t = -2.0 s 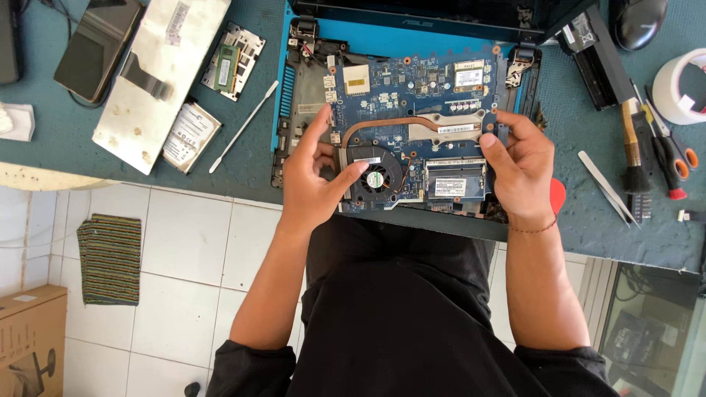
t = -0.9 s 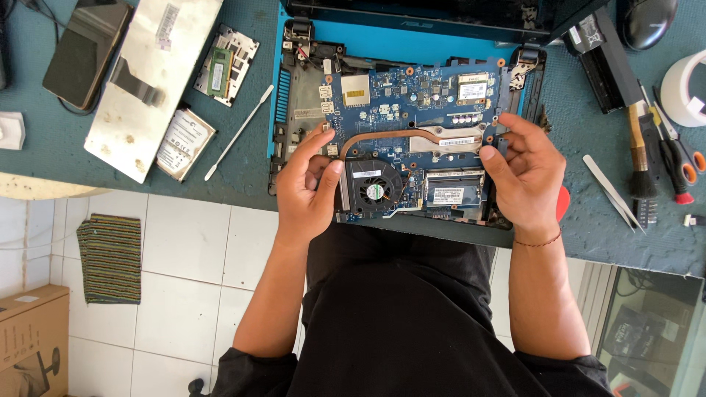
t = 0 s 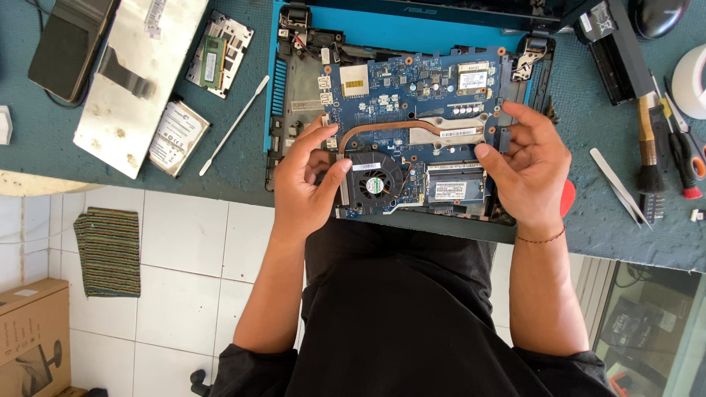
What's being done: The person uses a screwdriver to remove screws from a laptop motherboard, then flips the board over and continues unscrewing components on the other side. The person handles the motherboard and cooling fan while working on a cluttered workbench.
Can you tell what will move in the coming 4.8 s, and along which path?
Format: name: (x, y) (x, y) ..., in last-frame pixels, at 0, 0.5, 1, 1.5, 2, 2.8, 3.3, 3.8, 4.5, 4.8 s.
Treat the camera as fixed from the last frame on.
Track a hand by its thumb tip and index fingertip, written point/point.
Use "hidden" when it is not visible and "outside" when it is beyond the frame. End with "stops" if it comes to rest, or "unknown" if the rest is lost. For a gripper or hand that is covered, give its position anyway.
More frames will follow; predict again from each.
left hand: (343, 162)/(331, 130) (333, 155)/(338, 136) (383, 220)/(366, 144) (376, 232)/(366, 150) (374, 219)/(367, 148) (353, 170)/(336, 118) (359, 151)/(357, 114) (390, 192)/(371, 125) (381, 201)/(370, 137) (379, 202)/(375, 138)
right hand: (485, 146)/(509, 108) (484, 146)/(515, 105) (488, 140)/(508, 117) (484, 135)/(497, 112) (485, 136)/(498, 112) (486, 150)/(508, 105) (484, 151)/(511, 106) (485, 154)/(492, 131) (484, 157)/(488, 134) (482, 164)/(487, 140)

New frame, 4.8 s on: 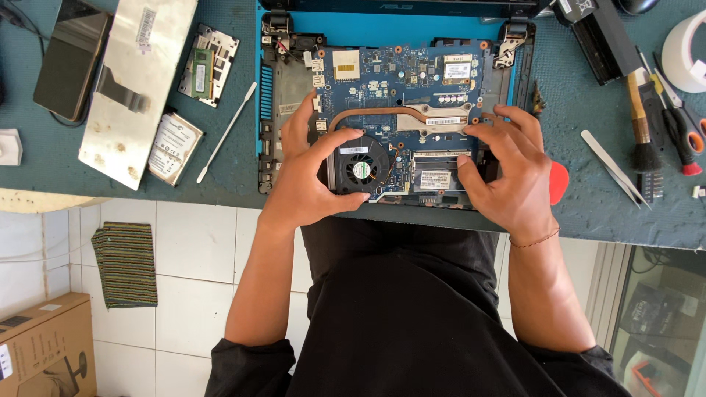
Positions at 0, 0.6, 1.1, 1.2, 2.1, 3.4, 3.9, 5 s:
blue laptop motherboard with cooling fan: (398, 120) (400, 123) (401, 124) (403, 122) (408, 128) stops
left hand: (368, 198)/(359, 135) (370, 200)/(363, 132) (367, 200)/(360, 131) (372, 200)/(360, 127) (382, 204)/(365, 125) (362, 161)/(358, 169) (371, 161)/(364, 160) (371, 161)/(364, 159)
right hand: (466, 153)/(468, 129) (465, 160)/(471, 138) (458, 167)/(467, 148) (463, 166)/(471, 151) (469, 175)/(479, 163) (477, 165)/(488, 147) (480, 162)/(485, 148) (479, 160)/(484, 148)

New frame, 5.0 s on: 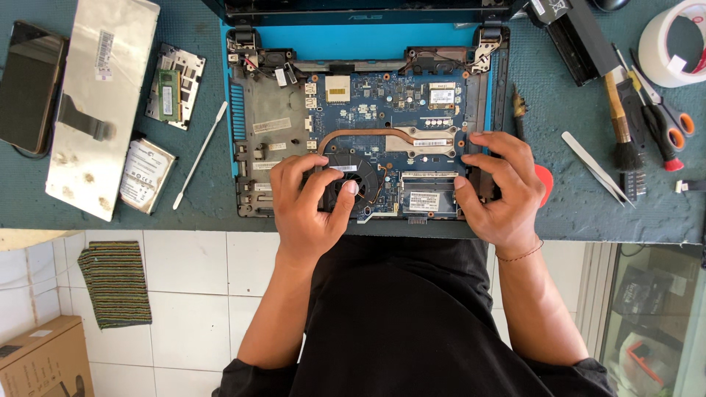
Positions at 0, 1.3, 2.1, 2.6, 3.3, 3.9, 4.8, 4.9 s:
left hand: (350, 180)/(342, 178) (328, 176)/(323, 165) (287, 201)/(313, 162) (331, 179)/(317, 155) (369, 215)/(358, 155) (375, 213)/(361, 160) (375, 212)/(354, 157) (374, 213)/(354, 158)
right hand: (460, 173)/(464, 160) (455, 177)/(457, 156) (456, 175)/(463, 153) (509, 136)/(519, 127) (384, 168)/(397, 172) (377, 165)/(393, 166) stops

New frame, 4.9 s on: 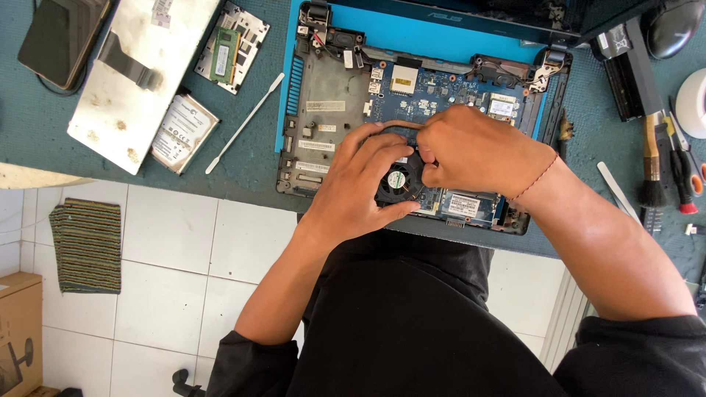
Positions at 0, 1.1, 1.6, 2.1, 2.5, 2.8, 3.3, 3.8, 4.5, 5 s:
left hand: (420, 207)/(414, 149) (418, 205)/(408, 156) (417, 205)/(407, 156) (422, 204)/(412, 156) (416, 205)/(417, 157) (407, 208)/(416, 157) (399, 212)/(419, 156) (402, 211)/(418, 156) (385, 216)/(421, 156) (363, 176)/(391, 171)
right hand: (430, 161)/(441, 165) (436, 166)/(443, 165) (434, 166)/(443, 166) (461, 151)/(458, 148) (437, 166)/(436, 168) (445, 183)/(443, 184) (436, 200)/(431, 180) (439, 196)/(425, 169) (445, 198)/(438, 167) (569, 177)/(570, 186)

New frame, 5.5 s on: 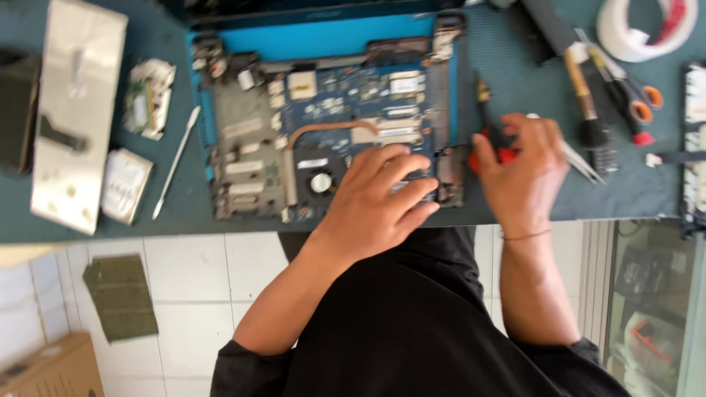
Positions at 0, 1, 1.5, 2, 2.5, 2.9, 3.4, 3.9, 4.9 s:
black and red screwdriver: (489, 119) (419, 188) (381, 149) (337, 152) (333, 160) (342, 170) (334, 169) (326, 173) (336, 164)
left hand: (437, 200)/(434, 186) (357, 208)/(318, 148) (336, 210)/(309, 155) (334, 205)/(314, 155) (334, 204)/(312, 154) (335, 205)/(313, 155) (335, 204)/(311, 153) (334, 206)/(310, 154) (335, 207)/(303, 148)
right hand: (480, 140)/(504, 122) (428, 191)/(442, 172) (414, 149)/(429, 110) (366, 147)/(358, 118) (359, 163)/(347, 141) (351, 183)/(349, 160) (343, 176)/(345, 160) (340, 167)/(339, 165) (337, 179)/(349, 151)

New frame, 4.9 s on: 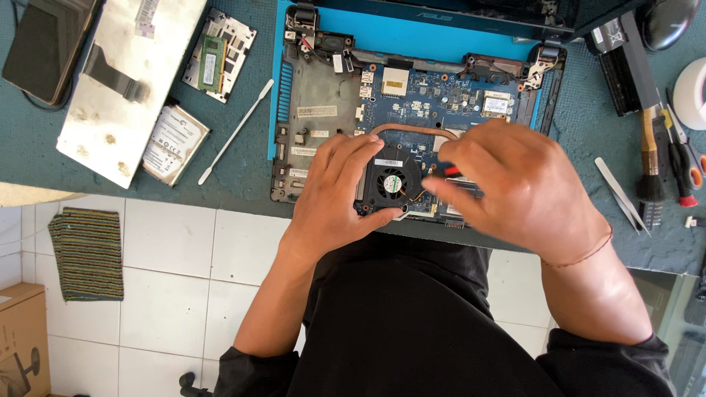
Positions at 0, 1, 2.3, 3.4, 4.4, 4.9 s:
black and red screwdriver: (450, 172) (451, 184) (495, 167) (486, 192) (471, 194) (474, 171)
left hand: (401, 212)/(381, 144) (416, 213)/(396, 148) (417, 202)/(410, 190) (439, 227)/(428, 218) (423, 222)/(412, 217) (422, 225)/(399, 193)
right hand: (425, 185)/(447, 159) (446, 180)/(440, 174) (495, 160)/(513, 137) (481, 189)/(505, 171) (474, 196)/(489, 172) (481, 165)/(502, 143)

